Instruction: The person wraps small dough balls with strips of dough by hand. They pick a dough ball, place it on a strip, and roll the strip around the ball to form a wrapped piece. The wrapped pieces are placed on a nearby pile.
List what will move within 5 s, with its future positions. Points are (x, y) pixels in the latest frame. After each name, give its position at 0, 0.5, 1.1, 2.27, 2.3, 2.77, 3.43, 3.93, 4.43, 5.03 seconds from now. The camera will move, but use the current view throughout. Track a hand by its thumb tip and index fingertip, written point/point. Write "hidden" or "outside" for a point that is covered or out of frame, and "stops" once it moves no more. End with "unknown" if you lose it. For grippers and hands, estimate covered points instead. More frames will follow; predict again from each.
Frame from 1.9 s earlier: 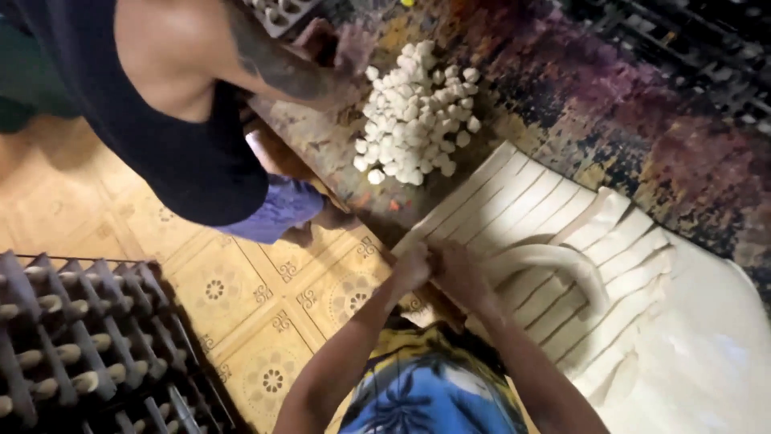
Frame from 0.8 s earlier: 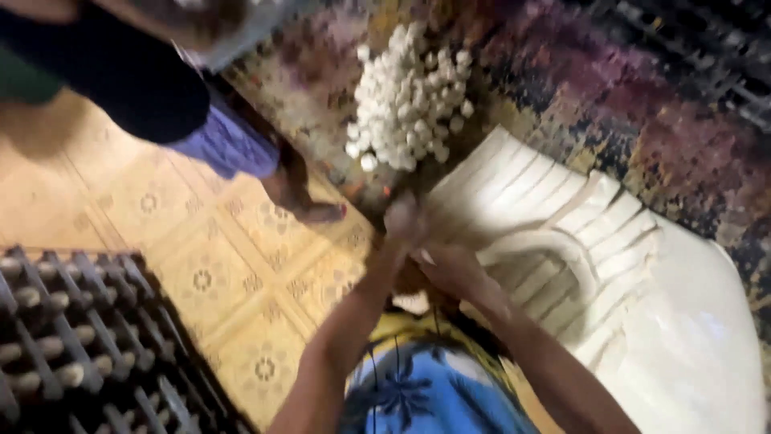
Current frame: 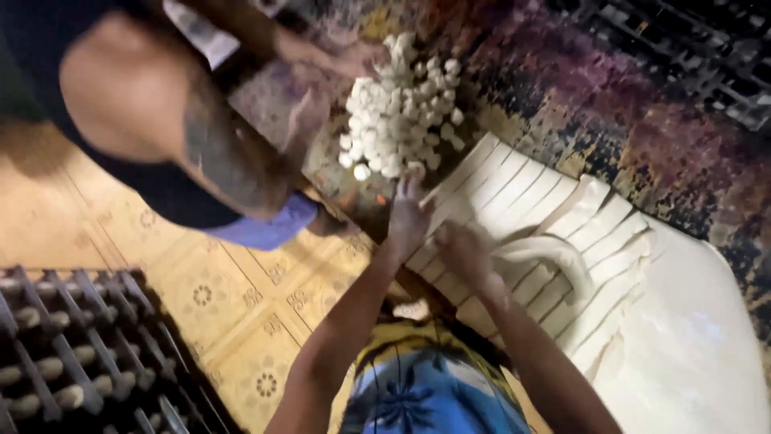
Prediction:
long dough strip: (538, 247) (535, 243) (539, 246) (548, 250) (547, 254) (523, 262) (517, 276) (521, 276) (517, 270) (509, 274)
left hand: (433, 198)/(418, 166) (435, 220)/(426, 233) (449, 231)/(441, 243) (459, 241)/(454, 220) (458, 255)/(458, 234) (440, 211)/(434, 212) (442, 215)/(437, 223) (461, 250)/(460, 255) (439, 234)/(438, 240) (428, 209)/(418, 188)
right hand: (427, 244)/(431, 222) (437, 247)/(442, 255) (452, 254)/(451, 253) (460, 239)/(468, 236) (462, 247)/(471, 245) (437, 243)/(443, 249) (443, 249)/(454, 259) (455, 270)/(460, 262) (440, 241)/(439, 218) (439, 235)/(443, 238)

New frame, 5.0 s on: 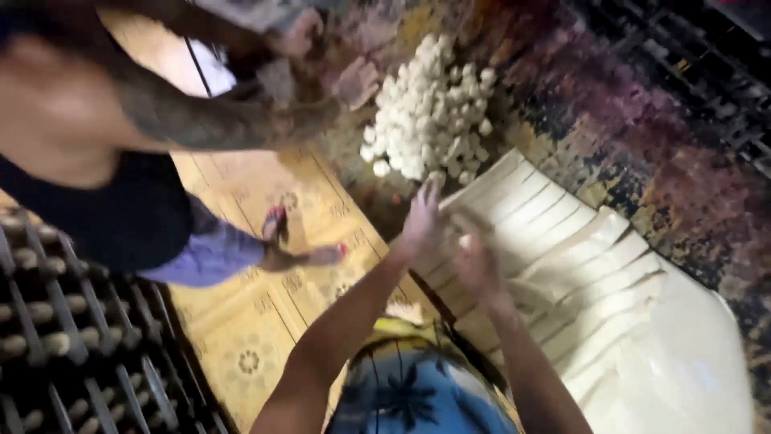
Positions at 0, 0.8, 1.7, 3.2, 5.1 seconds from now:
long dough strip: (520, 289) (510, 271) (483, 271) (472, 262) (454, 259)
left hand: (448, 210)/(440, 187) (440, 216)/(444, 201) (451, 251)/(444, 254) (466, 248)/(452, 243) (447, 269)/(442, 270)
right hand: (456, 238)/(458, 241) (463, 230)/(464, 237) (452, 243)/(449, 246) (441, 255)/(454, 240) (445, 272)/(446, 265)

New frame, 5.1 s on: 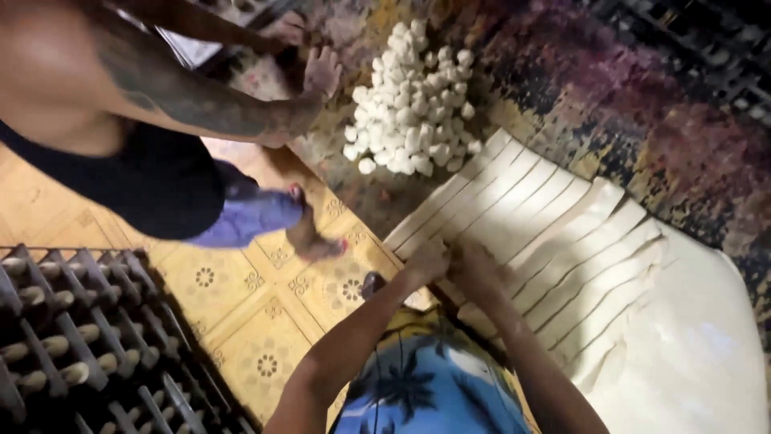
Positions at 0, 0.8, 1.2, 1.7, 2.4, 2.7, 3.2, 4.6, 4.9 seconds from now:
long dough strip: (455, 256) (451, 256) (444, 264) (449, 261) (440, 258) (474, 260) hidden hidden hidden
pile of small dough balls: (410, 102) (410, 102) (410, 102) (410, 102) (410, 102) (410, 102) (407, 77) (411, 76) (421, 69)
left hand: (450, 267)/(445, 268) (451, 247)/(445, 259) (444, 224)/(435, 240) (451, 241)/(441, 261) (448, 272)/(451, 263) (417, 230)/(411, 244) (432, 151)/(388, 134) (422, 168)/(408, 141) (423, 85)/(419, 70)
right hand: (448, 270)/(448, 263) (454, 272)/(453, 261) (440, 267)/(446, 272) (441, 271)/(450, 256) (435, 276)/(441, 254) (464, 262)/(469, 252) (439, 121)/(457, 102) (425, 158)/(434, 141) (447, 114)/(458, 91)

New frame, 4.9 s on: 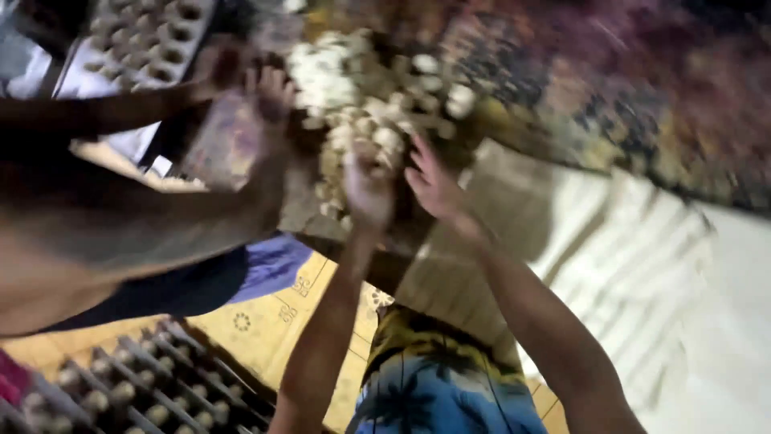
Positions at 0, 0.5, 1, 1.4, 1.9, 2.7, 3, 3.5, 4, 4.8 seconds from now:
long dough strip: (578, 259) (562, 269) (559, 274) (447, 287) (464, 302) (541, 290) (544, 305) (543, 289) (541, 300) (545, 297)
left hand: (373, 163)/(364, 145) (602, 230)/(603, 218) (614, 248)/(592, 226) (367, 311)/(365, 298) (381, 313)/(375, 300) (403, 319)/(401, 326) (400, 304)/(378, 280) (404, 316)/(404, 325) (414, 346)/(414, 345) (418, 323)/(418, 330)
right hand: (411, 179)/(416, 143) (657, 267)/(667, 245) (651, 259)/(666, 231) (506, 345)/(538, 333) (536, 374)/(544, 344) (411, 356)/(418, 344) (406, 346)/(414, 332) (412, 347)/(420, 330) (418, 368)/(416, 354) (418, 352)/(425, 336)

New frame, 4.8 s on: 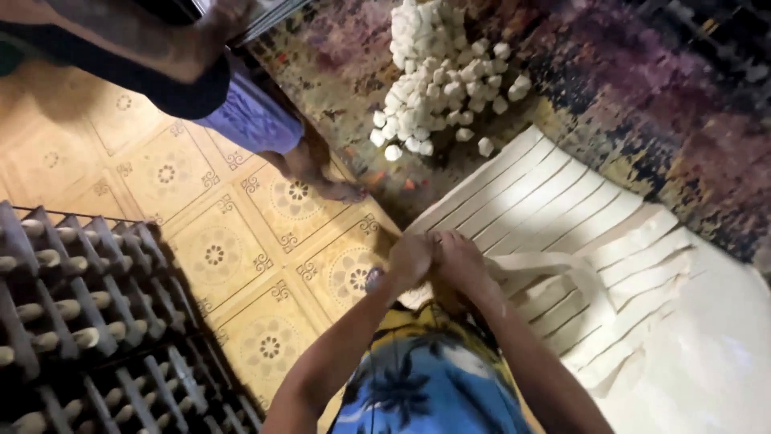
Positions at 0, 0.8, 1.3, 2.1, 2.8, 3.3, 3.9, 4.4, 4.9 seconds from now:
long dough strip: (545, 262) (545, 264) (548, 270) (551, 265) (549, 269) (552, 275) (546, 268) (542, 277) (546, 284)
left hand: (435, 231)/(427, 247) (436, 228)/(426, 251) (441, 240)/(437, 226) (450, 248)/(446, 247) (450, 244)/(444, 242) (438, 193)/(424, 177) (442, 195)/(429, 202) (456, 233)/(446, 248) (463, 232)/(459, 231)
right hand: (428, 252)/(437, 246) (428, 259)/(431, 251) (439, 242)/(444, 238) (457, 256)/(443, 231) (452, 256)/(450, 235) (435, 240)/(449, 239) (441, 254)/(449, 252) (455, 259)/(459, 250) (462, 224)/(451, 229)

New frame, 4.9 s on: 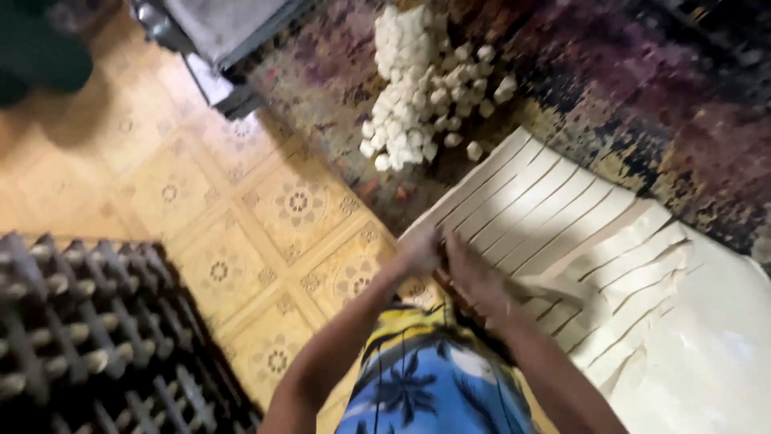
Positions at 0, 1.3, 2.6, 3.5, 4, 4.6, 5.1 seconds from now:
long dough strip: (534, 286) (538, 289) (520, 287) (513, 281) (510, 278) (509, 275) (496, 263)
left hand: (448, 238)/(446, 237) (447, 210)/(436, 174) (435, 216)/(436, 208) (452, 216)/(440, 184) (441, 227)/(433, 235) (440, 227)/(429, 248) (467, 231)/(476, 216)
right hand: (446, 230)/(438, 235) (448, 222)/(450, 234) (451, 251)/(459, 255) (450, 217)/(456, 208) (446, 264)/(447, 262) (457, 260)/(455, 259) (454, 236)/(467, 209)

